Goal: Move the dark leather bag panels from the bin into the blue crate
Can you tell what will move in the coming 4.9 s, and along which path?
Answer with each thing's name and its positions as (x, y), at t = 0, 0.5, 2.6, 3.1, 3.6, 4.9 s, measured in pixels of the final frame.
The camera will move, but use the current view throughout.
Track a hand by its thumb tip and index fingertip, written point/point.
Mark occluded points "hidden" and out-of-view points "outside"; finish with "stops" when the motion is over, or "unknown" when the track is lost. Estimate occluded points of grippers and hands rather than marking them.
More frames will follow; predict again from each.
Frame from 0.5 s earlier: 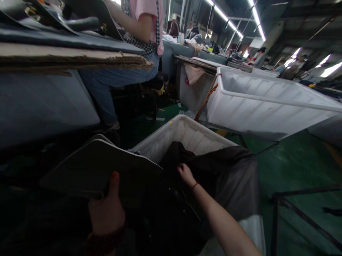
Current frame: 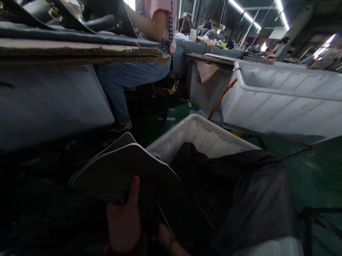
stack of dark leather bag panels: (126, 174) (203, 239) hidden (146, 176) (134, 176) outside
dark leather bag panel with handle: (181, 213) (207, 171) hidden hidden hidden hidden
dark leather bag panel with handle: hidden hidden hidden (197, 183) (191, 180) (220, 202)
left hand: (137, 176)/(134, 177) (187, 219)/(192, 211) unknown
right hand: (153, 232)/(153, 218) (201, 187)/(198, 179) unknown

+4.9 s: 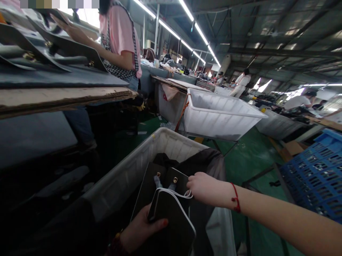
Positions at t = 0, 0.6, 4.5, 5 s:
stack of dark leather bag panels: (170, 215) (171, 223) hidden hidden
left hand: (166, 221)/(167, 212) (179, 230)/(180, 222) unknown
right hand: (193, 191)/(196, 193) (182, 208)/(184, 210) (264, 191)/(255, 192) unknown

